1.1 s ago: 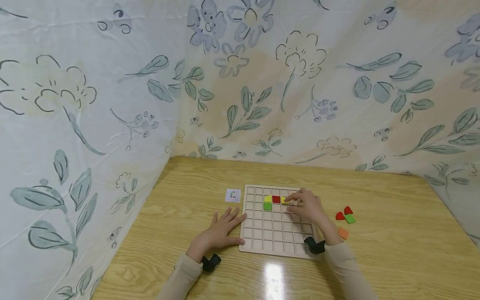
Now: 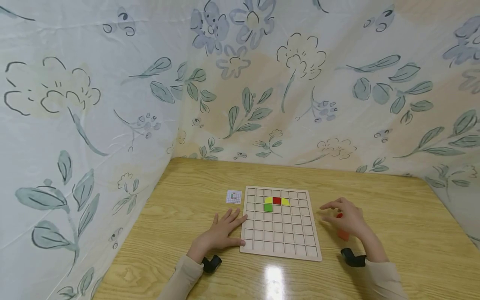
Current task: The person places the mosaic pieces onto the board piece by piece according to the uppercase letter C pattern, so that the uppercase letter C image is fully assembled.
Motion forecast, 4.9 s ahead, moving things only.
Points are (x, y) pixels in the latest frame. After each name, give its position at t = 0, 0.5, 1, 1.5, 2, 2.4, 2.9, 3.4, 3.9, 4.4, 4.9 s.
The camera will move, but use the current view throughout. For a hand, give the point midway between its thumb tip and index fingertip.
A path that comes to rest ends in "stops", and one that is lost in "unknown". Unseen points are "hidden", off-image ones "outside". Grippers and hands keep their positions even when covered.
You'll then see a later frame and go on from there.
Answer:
green square mosaic tile: (351, 219) (351, 219) (351, 219) (351, 218) (351, 221) (353, 223) (351, 218) (343, 215) (323, 212) (301, 211) (285, 210)
right hand: (324, 214) (342, 218) (353, 221) (356, 223) (356, 225) (359, 226) (357, 222) (348, 218) (328, 215) (305, 213) (289, 212)

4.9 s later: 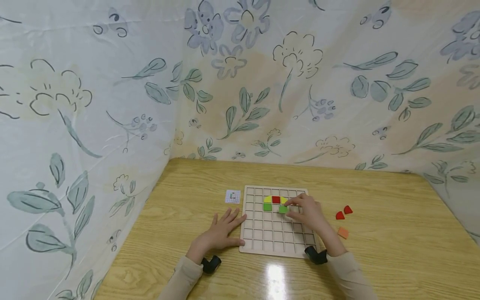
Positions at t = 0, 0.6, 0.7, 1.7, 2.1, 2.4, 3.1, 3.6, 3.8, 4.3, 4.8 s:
green square mosaic tile: (283, 209) (271, 211) (269, 212) stops
right hand: (287, 211) (275, 213) (274, 214) (272, 217) (275, 215) (281, 212) (299, 209) (318, 210) (325, 211) (340, 214) (342, 217)

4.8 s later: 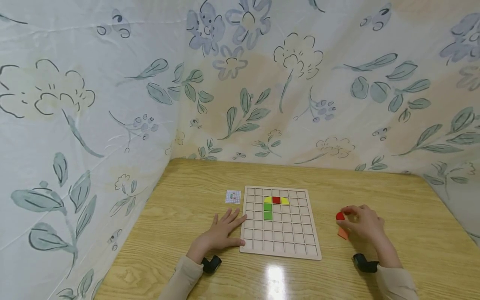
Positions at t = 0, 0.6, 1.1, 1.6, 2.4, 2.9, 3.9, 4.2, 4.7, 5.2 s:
red quarter-circle mosaic tile: (340, 217) (339, 216) (337, 214) (332, 210) (307, 211) (294, 213) (273, 221) (270, 223) stops
right hand: (342, 217) (342, 219) (341, 217) (336, 213) (311, 213) (297, 216) (276, 224) (273, 226) stops

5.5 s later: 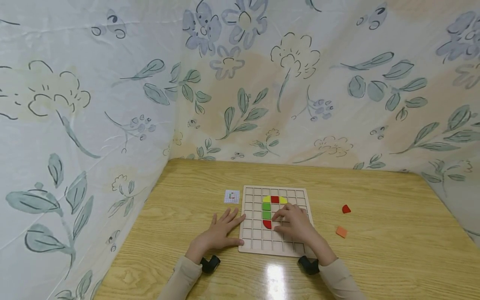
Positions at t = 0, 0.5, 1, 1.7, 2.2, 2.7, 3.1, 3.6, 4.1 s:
orange square mosaic tile: (341, 232) (341, 232) (341, 232) (341, 232) (341, 232) (342, 230) (342, 231) (338, 228) (330, 224)
right hand: (275, 227) (287, 222) (305, 222) (328, 227) (339, 230) (346, 233) (346, 234) (343, 231) (335, 227)

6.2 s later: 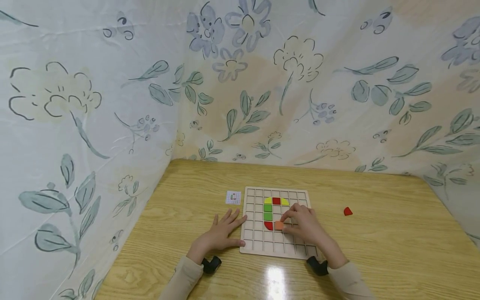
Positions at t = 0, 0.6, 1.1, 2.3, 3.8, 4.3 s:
right hand: (284, 228) (282, 230) (282, 230) (316, 221) (350, 213) (352, 212)

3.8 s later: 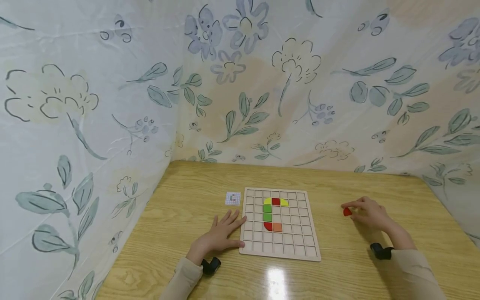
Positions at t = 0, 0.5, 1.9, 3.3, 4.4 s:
red quarter-circle mosaic tile: (347, 212) (347, 212) (335, 213) (304, 221) (292, 227)
right hand: (349, 213) (351, 212) (340, 216) (308, 225) (295, 231)

